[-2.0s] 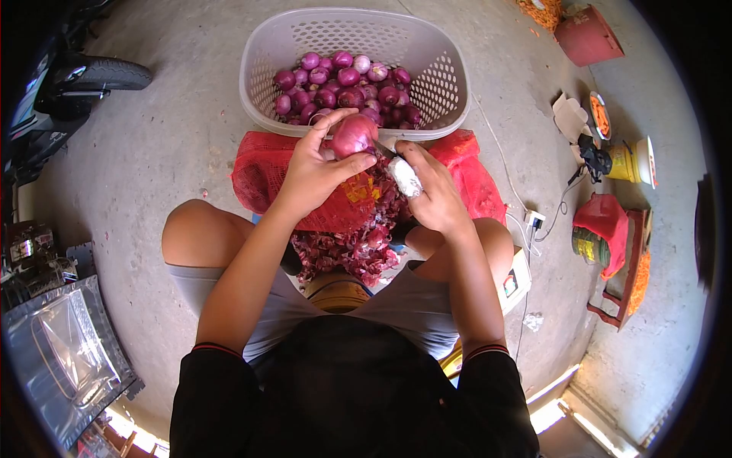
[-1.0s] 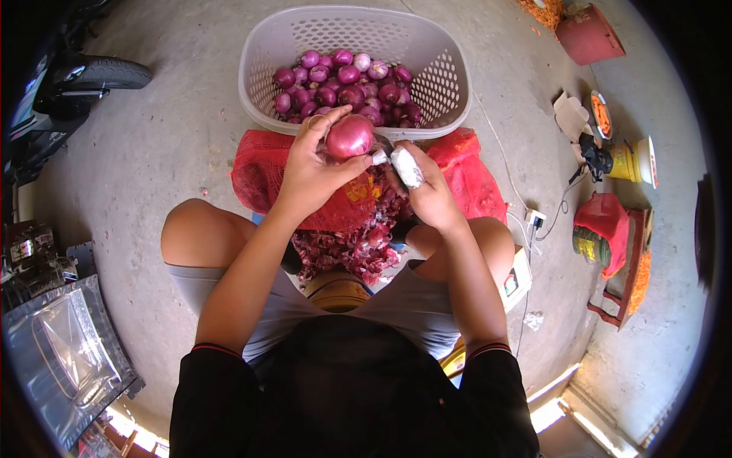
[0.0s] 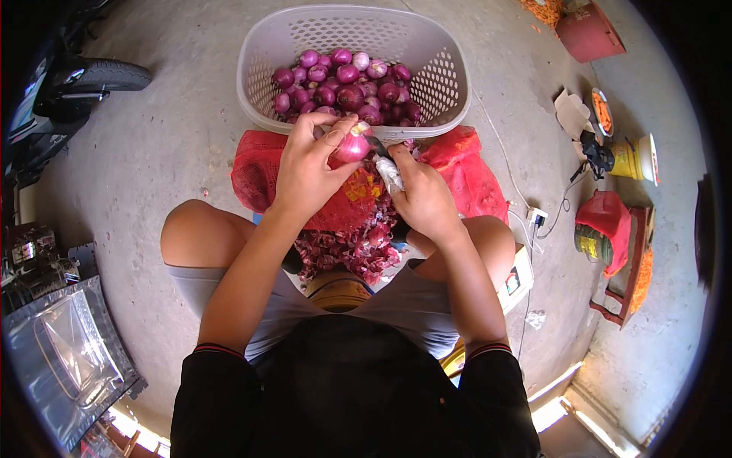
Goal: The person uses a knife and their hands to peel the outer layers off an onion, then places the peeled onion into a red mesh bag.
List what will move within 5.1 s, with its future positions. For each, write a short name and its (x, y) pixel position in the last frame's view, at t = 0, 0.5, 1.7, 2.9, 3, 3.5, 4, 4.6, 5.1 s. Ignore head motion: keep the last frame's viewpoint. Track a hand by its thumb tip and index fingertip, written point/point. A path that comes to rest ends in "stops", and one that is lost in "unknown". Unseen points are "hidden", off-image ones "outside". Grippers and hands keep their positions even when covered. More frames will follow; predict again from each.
red onion: (350, 142) (353, 142) (340, 124) (354, 134) (355, 136) (359, 138) (363, 142) stops
small knife: (382, 150) (381, 148) (400, 143) (399, 159) (397, 159) (393, 156) (400, 159) (394, 157) (397, 166)
left hand: (355, 163)/(355, 117) (367, 167)/(351, 115) (354, 139)/(335, 107) (356, 146)/(344, 111) (357, 148)/(346, 109) (366, 159)/(345, 119) (362, 162)/(350, 125) (374, 168)/(344, 121) (348, 149)/(348, 120)
right hand: (393, 182)/(392, 150) (387, 182)/(392, 151) (400, 175)/(402, 141) (383, 173)/(397, 157) (382, 172)/(396, 158) (381, 172)/(385, 166) (376, 170)/(398, 160) (379, 173)/(381, 166) (386, 179)/(397, 167)

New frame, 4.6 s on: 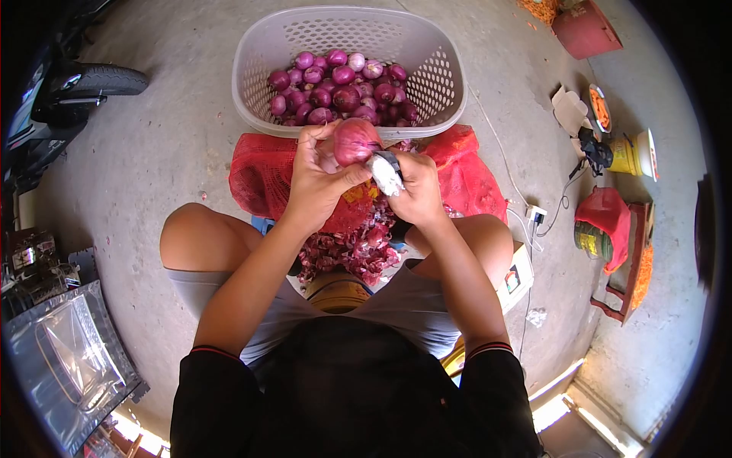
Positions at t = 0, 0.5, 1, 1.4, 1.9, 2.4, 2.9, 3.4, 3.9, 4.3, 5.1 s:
red onion: (356, 142) (357, 144) (362, 152) (348, 148) (347, 148) (342, 148) (331, 138) (330, 141) (338, 148) (339, 157) (340, 158)
small knife: (389, 158) (392, 167) (386, 180) (407, 163) (384, 161) (388, 169) (392, 176) (388, 152) (398, 157) (400, 175) (405, 177)
left hand: (369, 169)/(338, 123) (342, 151)/(342, 122) (335, 142)/(354, 124) (336, 144)/(342, 118) (349, 160)/(337, 123) (313, 129)/(336, 127) (298, 119)/(334, 123) (321, 137)/(322, 120) (325, 158)/(336, 122) (310, 141)/(349, 127) (312, 138)/(352, 131)
right hand: (374, 174)/(376, 167) (381, 181)/(392, 168) (378, 190)/(392, 177) (371, 183)/(401, 154) (377, 180)/(384, 169) (370, 209)/(374, 195) (388, 186)/(387, 170) (383, 169)/(390, 147) (392, 173)/(399, 147) (383, 189)/(392, 168) (379, 197)/(400, 171)

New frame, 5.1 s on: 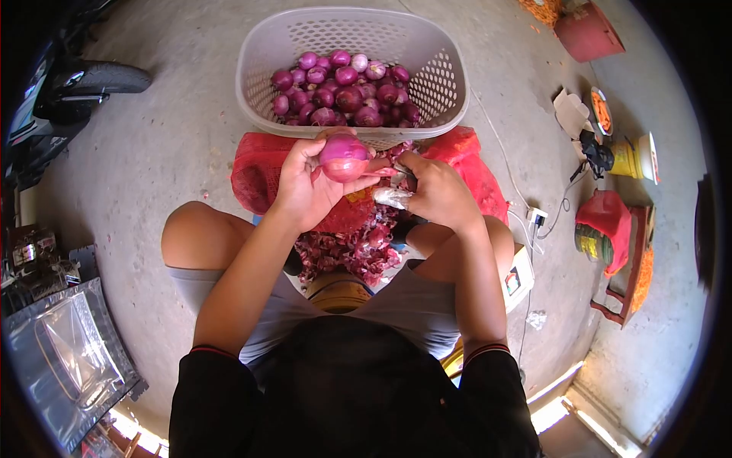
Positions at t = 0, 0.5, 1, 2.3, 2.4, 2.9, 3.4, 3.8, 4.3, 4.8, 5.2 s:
red onion: (343, 158) (348, 162) (353, 165) (353, 142) (353, 143) (343, 133) (337, 131) (331, 130) (342, 142) (342, 146) (340, 148)
small knife: (407, 177) (408, 171) (392, 175) (390, 149) (390, 149) (376, 160) (366, 162) (397, 154) (375, 160) (394, 149) (372, 165)
left hand: (315, 138)/(356, 131) (322, 141)/(357, 136) (326, 144)/(361, 139) (347, 160)/(344, 111) (348, 163)/(345, 112) (333, 143)/(332, 109) (332, 143)/(334, 119) (327, 134)/(318, 111) (350, 149)/(327, 133) (353, 149)/(330, 130) (337, 139)/(332, 126)
right hand: (381, 197)/(402, 172) (384, 192)/(401, 168) (373, 189)/(384, 172) (398, 185)/(389, 154) (397, 183)/(389, 152) (377, 192)/(371, 163) (358, 184)/(351, 162) (384, 175)/(389, 152) (367, 176)/(386, 143) (377, 168)/(400, 134) (362, 181)/(379, 150)

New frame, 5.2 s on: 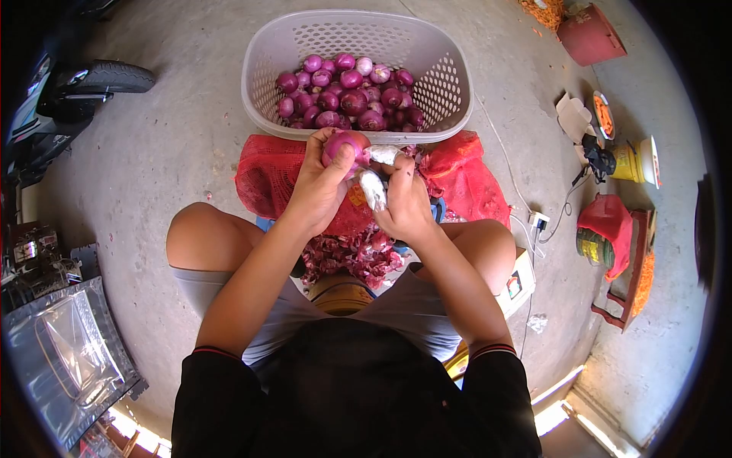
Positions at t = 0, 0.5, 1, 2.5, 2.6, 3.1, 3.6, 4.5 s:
small knife: (379, 169) (392, 154) (388, 169) (383, 164) stops
left hand: (344, 144)/(338, 131) (341, 144)/(340, 133) (357, 148)/(344, 136) (334, 136)/(336, 132) (330, 134)/(334, 132) (337, 138)/(340, 134) (340, 138)/(343, 136) (343, 139)/(342, 135)
right hand: (368, 186)/(385, 155) (383, 176)/(398, 150) (371, 181)/(389, 147) (374, 179)/(385, 147) (369, 186)/(381, 152) (369, 183)/(385, 152) stops

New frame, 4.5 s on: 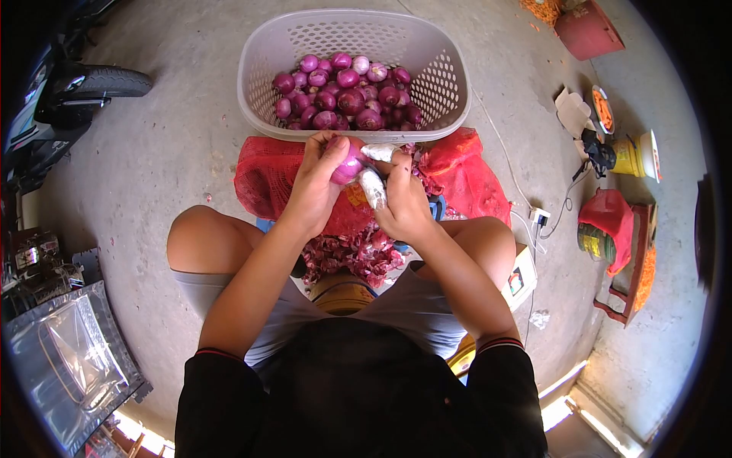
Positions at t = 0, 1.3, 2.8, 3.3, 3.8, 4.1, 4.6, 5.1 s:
red onion: (345, 159) (348, 158) (345, 163) (336, 157) (339, 173) (348, 188) (348, 194) (350, 188)
small knife: (375, 167) (374, 161) (385, 163) (367, 179) (390, 177) (388, 184) (382, 193) (387, 186)
left hand: (338, 140)/(338, 136) (336, 138)/(345, 134) (344, 160)/(342, 133) (319, 142)/(333, 128) (324, 143)/(344, 142) (343, 153)/(356, 154) (349, 163)/(357, 160) (346, 159)/(354, 155)
right hand: (367, 180)/(381, 151) (369, 182)/(383, 154) (389, 188)/(384, 155) (372, 207)/(368, 171) (384, 196)/(383, 177) (388, 206)/(383, 180) (383, 215)/(379, 204) (374, 204)/(383, 189)

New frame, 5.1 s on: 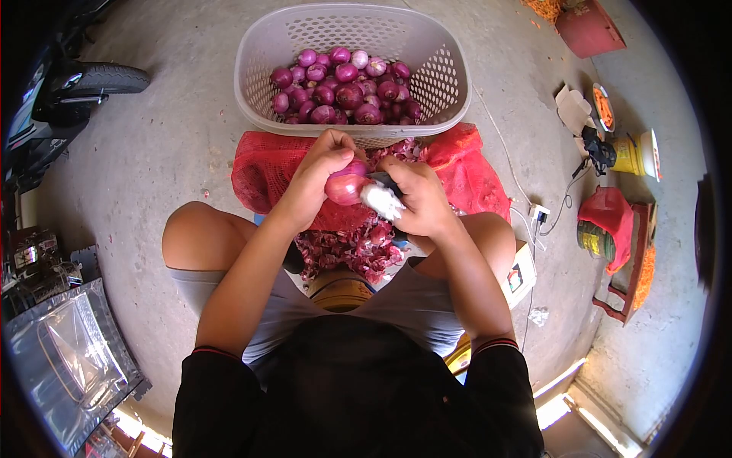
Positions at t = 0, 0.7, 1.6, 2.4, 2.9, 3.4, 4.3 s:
red onion: (348, 182) (349, 156) stops
left hand: (343, 152)/(352, 149) (331, 132)/(339, 133) (329, 134)/(347, 128) (329, 133)/(346, 129) (326, 140)/(343, 129) (321, 138)/(338, 127) (318, 133)/(346, 125)
right hand: (372, 199)/(381, 183) (362, 234)/(363, 222) (371, 200)/(383, 159) (379, 196)/(377, 170) (372, 195)/(377, 165) (366, 191)/(371, 170) (372, 191)/(378, 163)

